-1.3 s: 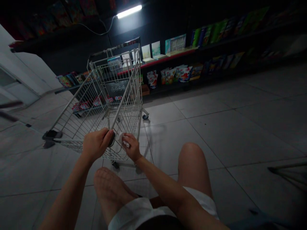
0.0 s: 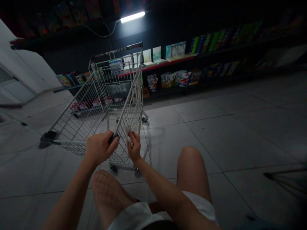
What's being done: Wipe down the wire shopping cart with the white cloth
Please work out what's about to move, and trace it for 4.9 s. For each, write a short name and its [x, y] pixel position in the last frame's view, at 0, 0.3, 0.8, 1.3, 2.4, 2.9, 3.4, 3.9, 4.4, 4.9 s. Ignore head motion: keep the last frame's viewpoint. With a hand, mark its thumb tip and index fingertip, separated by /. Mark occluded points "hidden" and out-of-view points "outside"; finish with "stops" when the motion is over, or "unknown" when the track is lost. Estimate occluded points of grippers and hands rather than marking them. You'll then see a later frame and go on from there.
wire shopping cart: [108, 108] [107, 109] [107, 108] [107, 110] [106, 109] [103, 112] [102, 112] [104, 111] [108, 110] [114, 108]
white cloth: [130, 135] [133, 130] [131, 139] [133, 147] [109, 119] [106, 125] [112, 132] [95, 138] [118, 105] [124, 104]
left hand: [117, 137]/[109, 143] [116, 137]/[109, 143] [116, 137]/[109, 143] [115, 138]/[108, 143] [116, 148]/[109, 143] [107, 150]/[96, 148] [113, 150]/[97, 149] [94, 157]/[84, 155] [118, 147]/[105, 147] [114, 142]/[106, 143]
right hand: [129, 137]/[128, 130] [132, 133]/[132, 127] [132, 145]/[132, 139] [130, 151]/[129, 144] [117, 126]/[110, 123] [111, 137]/[104, 136] [109, 130]/[109, 130] [96, 137]/[98, 136] [122, 113]/[118, 108] [128, 113]/[124, 105]

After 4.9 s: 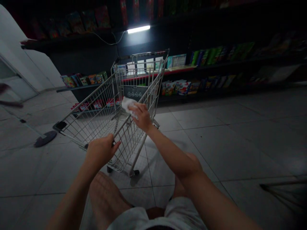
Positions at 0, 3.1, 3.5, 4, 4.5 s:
white cloth: [130, 106] [125, 122] [127, 138] [131, 131] [134, 126]
left hand: [118, 141]/[110, 142] [112, 139]/[103, 141] [110, 140]/[102, 141] [109, 139]/[101, 142] [106, 139]/[96, 144]
right hand: [132, 114]/[129, 107] [122, 130]/[124, 118] [125, 144]/[125, 132] [132, 135]/[130, 126] [133, 131]/[132, 121]

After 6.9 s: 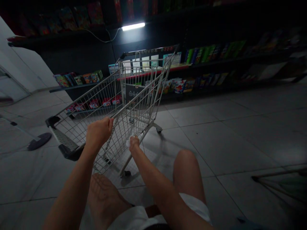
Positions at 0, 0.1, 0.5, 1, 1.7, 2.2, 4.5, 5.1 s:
wire shopping cart: [120, 110] [119, 111] [120, 111] [119, 113] [116, 116] stops
white cloth: hidden hidden [134, 114] [137, 106] [117, 107] [99, 121] hidden [138, 128]
left hand: [113, 120]/[108, 125] [113, 120]/[107, 126] [111, 122]/[106, 128] [107, 125]/[102, 131] [92, 144]/[80, 151] [87, 150]/[77, 156] [115, 120]/[112, 124] [114, 122]/[110, 126]

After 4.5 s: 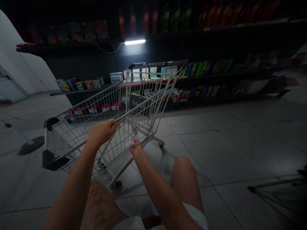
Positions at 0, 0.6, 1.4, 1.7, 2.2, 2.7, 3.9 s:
white cloth: hidden [138, 132] [154, 110] [135, 124] [148, 130] [140, 128] [155, 95]
left hand: [117, 124]/[113, 127] [116, 125]/[111, 129] [112, 128]/[106, 133] [111, 129]/[105, 133] [110, 130]/[104, 134] stops

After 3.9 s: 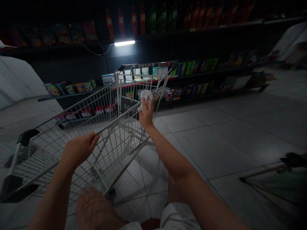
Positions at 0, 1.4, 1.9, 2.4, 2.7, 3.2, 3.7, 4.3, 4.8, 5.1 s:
wire shopping cart: [102, 129] [100, 132] [100, 131] [100, 132] [100, 133] [96, 134] [90, 135] [89, 135] [87, 138] [85, 140]
white cloth: [145, 98] hidden [140, 128] [130, 122] [124, 139] [106, 125] [102, 132] [105, 141] [109, 140] [113, 139]
left hand: [99, 137]/[93, 143] [96, 140]/[90, 144] [95, 141]/[89, 145] [95, 139]/[90, 144] [95, 139]/[89, 144] [94, 141]/[89, 144] [93, 146]/[85, 145] [92, 151]/[83, 148] [90, 153]/[80, 151] [82, 156]/[68, 157]

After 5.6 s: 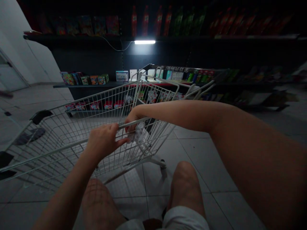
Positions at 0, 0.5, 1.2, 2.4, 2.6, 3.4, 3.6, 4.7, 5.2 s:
wire shopping cart: [102, 132] [100, 131] [101, 132] [113, 127] [116, 127] [115, 127] [115, 128] [117, 125] [116, 123]
white cloth: [137, 132] [150, 126] [162, 118] [208, 80] [251, 64] [153, 144] [158, 140] hidden hidden
left hand: [124, 139]/[114, 132] [130, 137]/[123, 130] [127, 136]/[117, 131] [164, 121]/[150, 120] [162, 121]/[147, 120] [160, 120]/[145, 119] [159, 119]/[146, 118] [157, 118]/[144, 116] [156, 119]/[142, 118]
right hand: [123, 128]/[130, 125] [136, 119]/[143, 117] [147, 116]/[148, 112] [204, 96]/[198, 87] [234, 85]/[236, 70] [154, 150]/[149, 148] [158, 146]/[154, 144] unknown

